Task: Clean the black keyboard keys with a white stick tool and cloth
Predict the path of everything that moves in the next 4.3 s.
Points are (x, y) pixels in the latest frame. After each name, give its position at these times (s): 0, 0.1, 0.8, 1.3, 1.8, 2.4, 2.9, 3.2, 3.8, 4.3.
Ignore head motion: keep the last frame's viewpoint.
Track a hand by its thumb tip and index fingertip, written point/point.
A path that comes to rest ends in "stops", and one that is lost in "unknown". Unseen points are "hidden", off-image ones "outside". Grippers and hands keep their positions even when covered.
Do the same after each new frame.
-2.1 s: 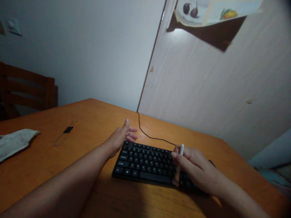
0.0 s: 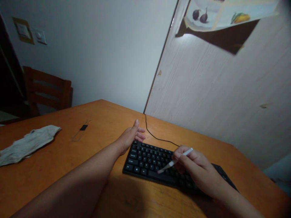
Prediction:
small white-handled brush: (176, 160) (173, 158) (170, 148) (161, 143) (156, 139) (146, 139) (141, 149) (140, 165) (161, 165) (179, 172)
left hand: (138, 121)/(145, 133) (138, 121)/(145, 133) (137, 121)/(145, 133) (137, 120)/(145, 133) (137, 120)/(145, 133) (135, 119)/(145, 131) (132, 118)/(144, 131) (135, 119)/(145, 131) stops
right hand: (175, 153)/(174, 162) (174, 152)/(173, 161) (167, 148)/(166, 155) (159, 143)/(159, 149) (154, 138)/(153, 144) (145, 138)/(146, 145) (138, 140)/(140, 151) (136, 153)/(137, 167) (152, 155)/(158, 171) (176, 165)/(176, 180)

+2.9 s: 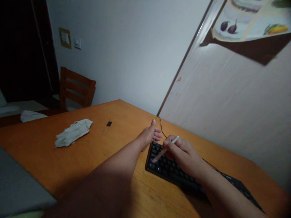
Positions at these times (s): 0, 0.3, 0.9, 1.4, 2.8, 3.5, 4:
small white-handled brush: (165, 150) (168, 163) (187, 167) (205, 177) (263, 197) (275, 199) (211, 163)
left hand: (153, 120)/(162, 133) (155, 121)/(162, 133) (157, 122)/(162, 134) (157, 122)/(162, 134) (161, 124)/(163, 137) (159, 123)/(161, 136) (158, 123)/(160, 135)
right hand: (164, 141)/(163, 151) (165, 152)/(165, 165) (178, 156)/(183, 172) (203, 169)/(201, 184) (270, 197)/(262, 195) (282, 196)/(271, 195) (216, 157)/(213, 166)

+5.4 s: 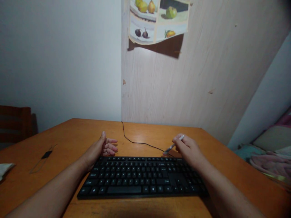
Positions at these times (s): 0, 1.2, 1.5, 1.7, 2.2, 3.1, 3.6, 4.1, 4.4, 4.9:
black keyboard: (146, 176) (146, 176) (147, 176) (147, 176) (145, 156) (138, 150) stops
small white-handled brush: (174, 145) (179, 140) (183, 140) (181, 140) (171, 132) (138, 129) (112, 134) (139, 134) (158, 133) (182, 128)
left hand: (106, 133)/(116, 143) (122, 148)/(124, 145) (129, 210)/(143, 156) (132, 207)/(143, 155) (132, 176)/(137, 142) (95, 126)/(108, 130) (95, 126)/(110, 131) (97, 126)/(111, 131) stops
right hand: (175, 138)/(175, 145) (182, 132)/(181, 138) (185, 135)/(184, 138) (184, 134)/(183, 138) (172, 128)/(172, 131) (136, 124)/(138, 129) (111, 132)/(112, 135) (139, 131)/(139, 136) (158, 130)/(158, 135) (179, 130)/(180, 132)

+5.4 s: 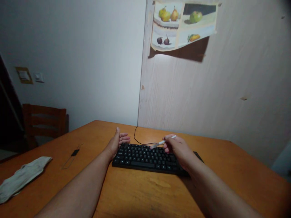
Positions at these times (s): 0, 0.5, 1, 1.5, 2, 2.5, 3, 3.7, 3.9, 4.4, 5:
small white-handled brush: (164, 142) (163, 148) (187, 148) (207, 146) (140, 157) (172, 154) (163, 139) (144, 142) (134, 142) (103, 153) (106, 152)
left hand: (118, 128)/(128, 135) (118, 129)/(129, 135) (118, 128)/(128, 135) (118, 128)/(128, 135) (118, 128)/(129, 135) (118, 128)/(129, 135) (134, 132)/(134, 135) (149, 136)/(150, 143) (138, 134)/(137, 141) (113, 152)/(107, 156) (115, 147)/(109, 155)
right hand: (165, 137)/(163, 140) (167, 141)/(166, 147) (186, 140)/(187, 146) (200, 137)/(202, 142) (146, 149)/(147, 154) (173, 144)/(175, 149) (169, 136)/(168, 138) (151, 146)/(150, 146) (151, 147)/(151, 144) (158, 143)/(157, 142) (165, 138)/(164, 138)

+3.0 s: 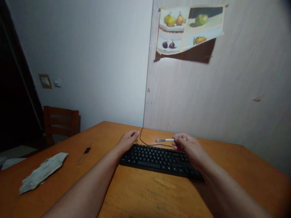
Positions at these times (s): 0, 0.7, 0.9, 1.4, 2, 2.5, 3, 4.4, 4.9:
black keyboard: (162, 162) (162, 162) (162, 162) (162, 162) (162, 162) (168, 163) (182, 179) (176, 180) (176, 180)
small white-handled brush: (168, 140) (152, 141) (141, 142) (113, 151) (115, 150) (115, 152) (115, 155) stops
white cloth: (44, 172) (44, 172) (44, 172) (44, 172) (44, 172) (44, 172) (44, 172) (152, 160) (162, 161)
left hand: (140, 132)/(140, 135) (154, 137)/(155, 144) (144, 135)/(143, 142) (121, 151)/(115, 155) (122, 147)/(117, 154) (130, 147)/(129, 153) (135, 153)/(132, 157) (153, 138)/(153, 137) (162, 155)/(165, 146)
right hand: (174, 138)/(174, 140) (156, 147)/(156, 147) (157, 148)/(156, 145) (164, 144)/(162, 143) (170, 140)/(169, 139) (193, 146)/(195, 145) (204, 155)/(206, 157) (168, 146)/(157, 149) (165, 156)/(161, 145)

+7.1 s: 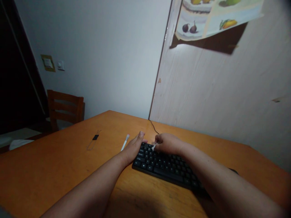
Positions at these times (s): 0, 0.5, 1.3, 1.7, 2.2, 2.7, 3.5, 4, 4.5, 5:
white cloth: (155, 147) (178, 150) (177, 150) (186, 157) (209, 164) (223, 163) (233, 166) (236, 168) (236, 168) (210, 157)
left hand: (141, 133)/(146, 134) (145, 135)/(150, 141) (147, 136)/(150, 143) (147, 137)/(150, 143) (146, 137)/(150, 142) (146, 136)/(150, 142) (146, 137)/(150, 141) (145, 136)/(149, 142) (145, 137)/(150, 141) (145, 134)/(150, 141)
right hand: (157, 148)/(156, 146) (180, 154)/(180, 152) (181, 150)/(178, 150) (194, 159)/(186, 157) (218, 167)/(209, 165) (231, 165)/(222, 163) (238, 166)/(232, 165) (242, 169)/(236, 168) (242, 169)/(235, 168) (212, 157)/(211, 159)

